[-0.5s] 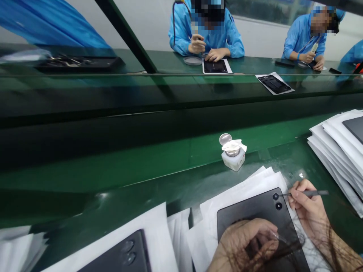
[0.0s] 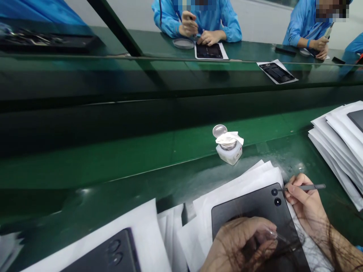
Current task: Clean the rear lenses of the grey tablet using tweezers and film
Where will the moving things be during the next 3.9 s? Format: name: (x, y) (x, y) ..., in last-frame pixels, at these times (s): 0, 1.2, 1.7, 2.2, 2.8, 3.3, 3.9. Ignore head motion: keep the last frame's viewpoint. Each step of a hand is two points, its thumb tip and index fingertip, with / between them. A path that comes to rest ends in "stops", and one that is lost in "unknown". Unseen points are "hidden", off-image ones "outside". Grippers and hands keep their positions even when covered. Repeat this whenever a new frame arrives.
black tweezers: (305, 187) (304, 187) (319, 224) (317, 225) (324, 242) (308, 195) (308, 196)
left hand: (277, 241)/(277, 234) (271, 241)/(273, 232) (278, 252)/(274, 238) (279, 252)/(275, 237) (282, 254)/(274, 238) (279, 252)/(276, 240) (276, 250)/(276, 241)
right hand: (289, 186)/(298, 189) (288, 185)/(297, 188) (299, 243)/(307, 237) (296, 239)/(305, 235) (300, 259)/(316, 255) (292, 193)/(300, 196) (290, 196)/(300, 200)

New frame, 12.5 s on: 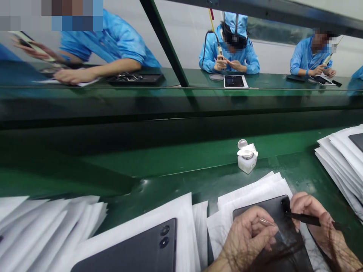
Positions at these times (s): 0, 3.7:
black tweezers: (311, 220) (313, 231)
clear film strip: (275, 230) (285, 241)
right hand: (318, 220)/(293, 215) (314, 244)/(294, 218)

